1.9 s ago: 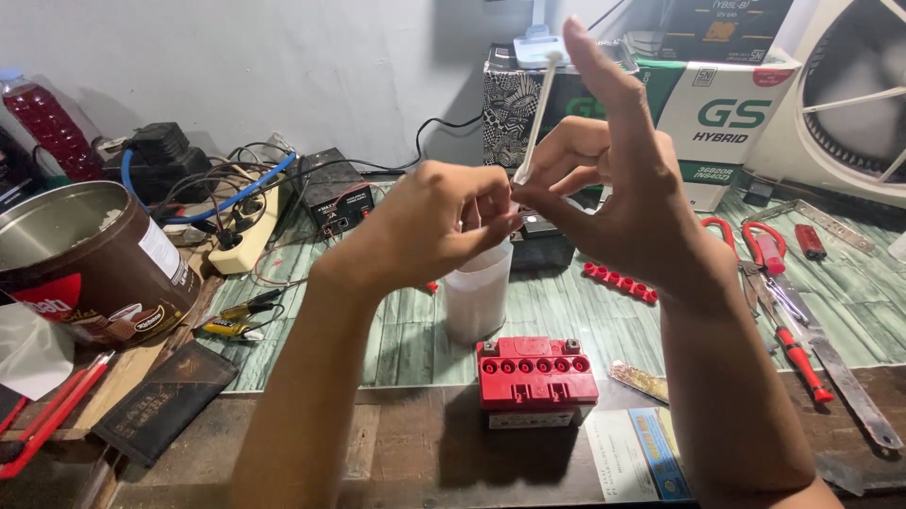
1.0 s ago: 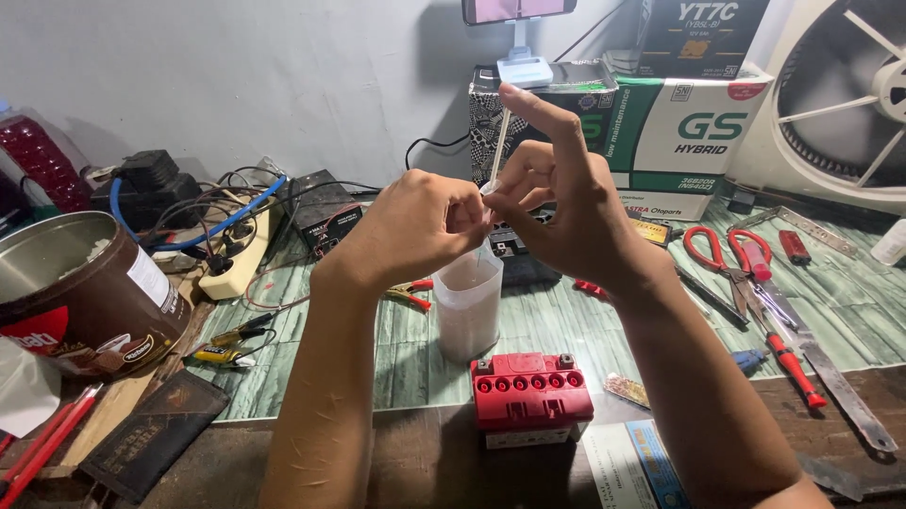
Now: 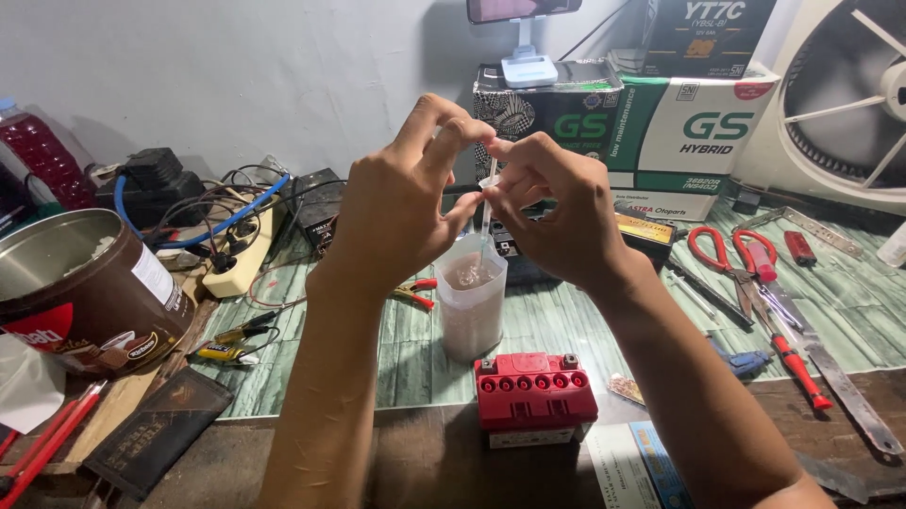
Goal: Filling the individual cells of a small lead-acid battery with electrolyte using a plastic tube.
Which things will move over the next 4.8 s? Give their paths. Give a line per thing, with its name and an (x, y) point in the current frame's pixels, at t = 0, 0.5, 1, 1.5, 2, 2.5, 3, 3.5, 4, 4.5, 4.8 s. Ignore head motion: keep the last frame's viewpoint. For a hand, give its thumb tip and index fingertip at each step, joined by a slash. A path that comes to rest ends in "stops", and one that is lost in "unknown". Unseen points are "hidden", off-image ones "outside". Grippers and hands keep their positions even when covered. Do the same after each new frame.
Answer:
thin plastic syringe: (488, 201) (485, 203) (513, 202) (591, 304) (565, 324) (550, 333) (551, 350) stops
left hand: (479, 195)/(486, 144) (482, 193)/(485, 157) (524, 209)/(509, 193) (550, 314)/(553, 246) (509, 298)/(493, 253) (506, 297)/(491, 252) (525, 315)/(514, 303) (549, 328)/(543, 335) (558, 337)/(521, 327) (555, 336)/(515, 320) (550, 337)/(519, 322)
right hand: (488, 192)/(493, 161) (484, 185)/(501, 176) (513, 193)/(533, 165) (603, 300)/(604, 287) (575, 309)/(586, 306) (556, 320)/(564, 316) (568, 329)/(565, 337) (577, 330)/(589, 323) (561, 334)/(573, 332) (563, 322)/(562, 334) (579, 309)/(561, 331)

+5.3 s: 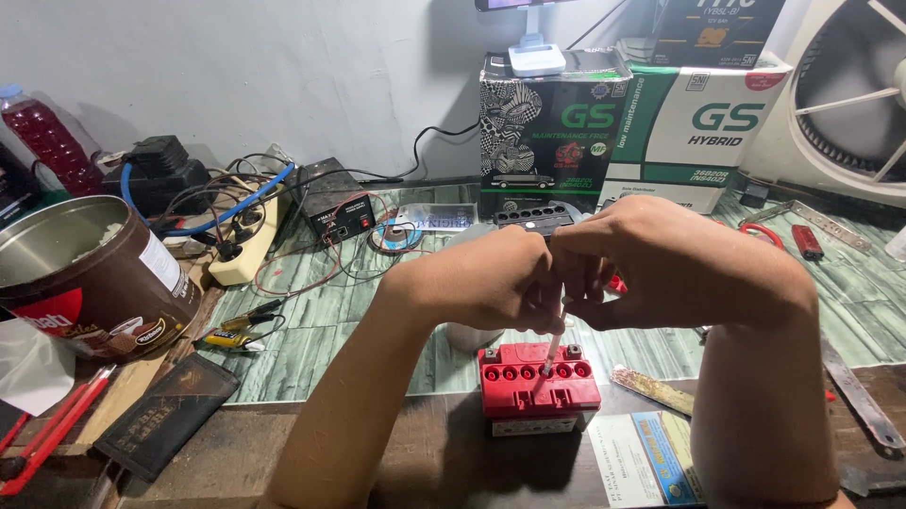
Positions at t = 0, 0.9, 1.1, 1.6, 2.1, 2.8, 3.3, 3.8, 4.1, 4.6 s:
thin plastic syringe: (556, 336) (559, 328) (561, 324) (562, 322) (563, 320) (563, 322) (562, 321) (546, 253) (519, 204) (510, 190)
left hand: (556, 333)/(533, 323) (555, 335)/(543, 330) (557, 336)/(541, 332) (559, 334)/(540, 332) (562, 334)/(540, 334) (563, 333)/(541, 332) (561, 332)/(539, 332) (540, 278)/(533, 274) (514, 219)/(496, 226) (475, 155)/(560, 89)
right hand: (585, 299)/(582, 295) (586, 298)/(593, 290) (590, 296)/(594, 290) (585, 288)/(596, 285) (587, 286)/(603, 277) (593, 271)/(604, 267) (582, 267)/(607, 254) (557, 260)/(552, 203) (507, 227)/(523, 191) (508, 193)/(523, 190)

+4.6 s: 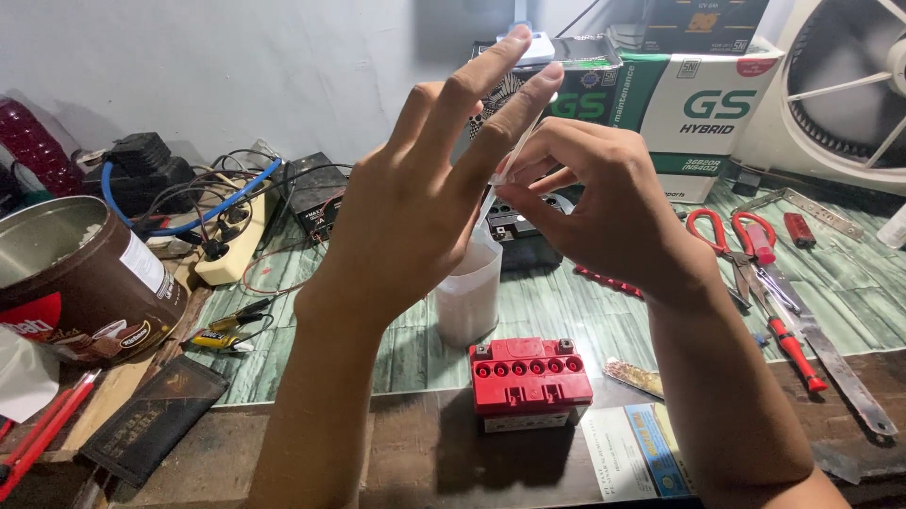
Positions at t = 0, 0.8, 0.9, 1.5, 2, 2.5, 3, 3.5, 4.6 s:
thin plastic syringe: (497, 181) (482, 186) (485, 189) (488, 189) (486, 195) (486, 200) (494, 192) (550, 239) (575, 297)
left hand: (461, 146)/(546, 74) (458, 173)/(495, 99) (464, 185)/(493, 110) (487, 179)/(482, 129) (484, 153)/(482, 156) (488, 154)/(471, 178) (475, 155)/(481, 141) (536, 233)/(541, 197) (515, 222)/(502, 184)
right hand: (496, 184)/(511, 181) (495, 174)/(526, 109) (475, 170)/(532, 78) (497, 174)/(507, 89) (499, 161)/(502, 140) (488, 152)/(512, 154) (488, 233)/(516, 225) (534, 284)/(540, 272) (566, 316)/(548, 330)

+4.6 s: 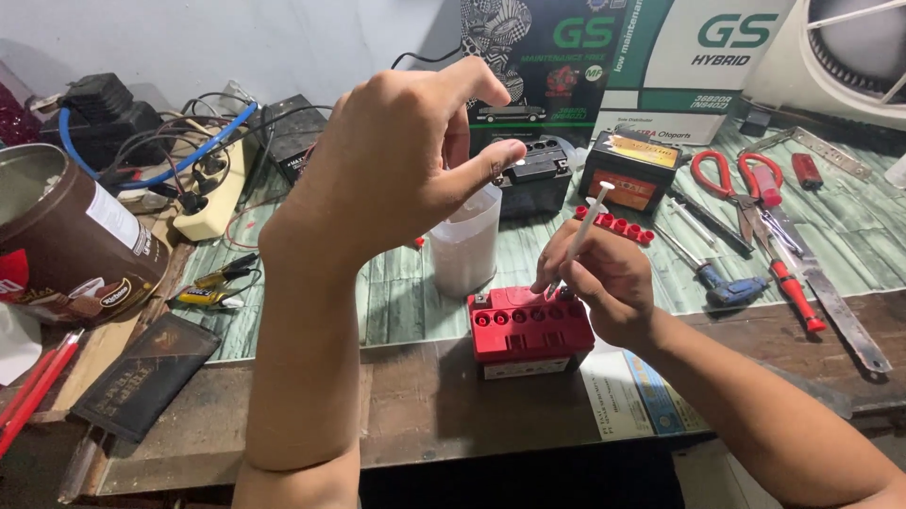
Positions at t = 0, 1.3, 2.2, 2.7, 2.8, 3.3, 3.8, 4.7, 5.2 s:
thin plastic syringe: (578, 239) (550, 284) (549, 286) (549, 286) (547, 294) (549, 283) (554, 272) stops
left hand: (515, 155)/(500, 111) (569, 254)/(583, 259) (555, 239)/(543, 262) (538, 248)/(571, 248) (538, 251)/(568, 248) (530, 231)/(591, 225) (540, 254)/(585, 217) (539, 230)/(591, 197) (545, 229)/(600, 179)
right hand: (568, 260)/(548, 275) (550, 292)/(535, 278) (571, 257)/(548, 254) (565, 262)/(551, 245) (568, 263)/(553, 242) (560, 262)/(551, 241) (560, 261)/(561, 258) (560, 264)/(561, 263) (560, 268)/(559, 265)

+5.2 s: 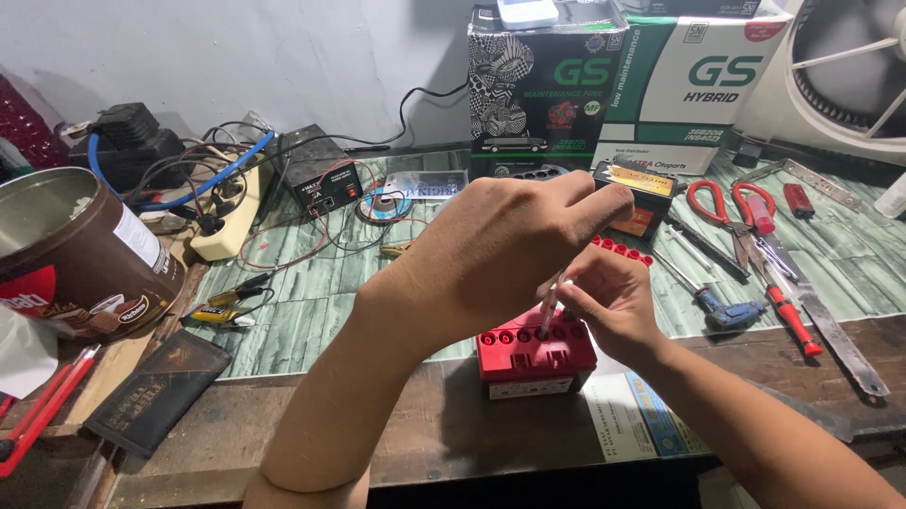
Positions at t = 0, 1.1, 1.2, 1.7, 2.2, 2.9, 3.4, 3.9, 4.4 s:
thin plastic syringe: (551, 297) (553, 289) (554, 289) (557, 286) (575, 277) (589, 258) (478, 111) (456, 118) (461, 138)
left hand: (547, 253)/(598, 208) (564, 213)/(625, 181) (572, 221)/(617, 189) (580, 227)/(619, 171) (555, 244)/(665, 129) (593, 225)/(645, 159) (466, 107)/outside (448, 112)/(435, 9) (457, 130)/(451, 58)
right hand: (562, 290)/(561, 288) (560, 289)/(563, 288) (560, 289)/(561, 287) (560, 287)/(560, 282) (582, 276)/(575, 270) (591, 270)/(586, 262) (599, 269)/(574, 247) (567, 282)/(547, 267) (553, 287)/(541, 277)

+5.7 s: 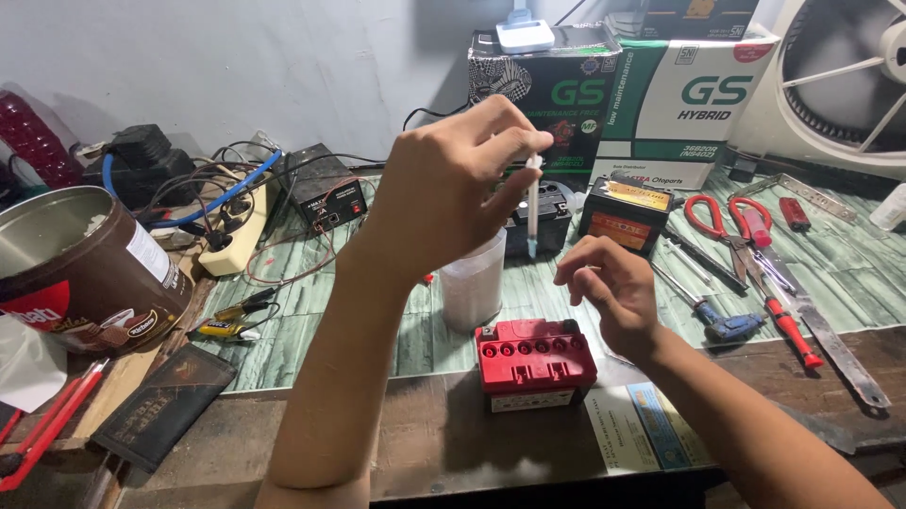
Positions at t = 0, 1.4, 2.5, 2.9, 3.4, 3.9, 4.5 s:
thin plastic syringe: (532, 198) (556, 270) (549, 301) stops
left hand: (544, 161)/(541, 145) (557, 252)/(548, 235) (537, 262)/(576, 255) (556, 282)/(575, 266) (557, 285)/(564, 257) (568, 263)/(565, 263) (560, 264)/(555, 269)
right hand: (581, 274)/(562, 274) (545, 305)/(546, 311) (539, 325)/(546, 326) (539, 333)/(529, 325) (539, 333)/(540, 332) (537, 335)/(532, 331) (561, 293)/(561, 300)

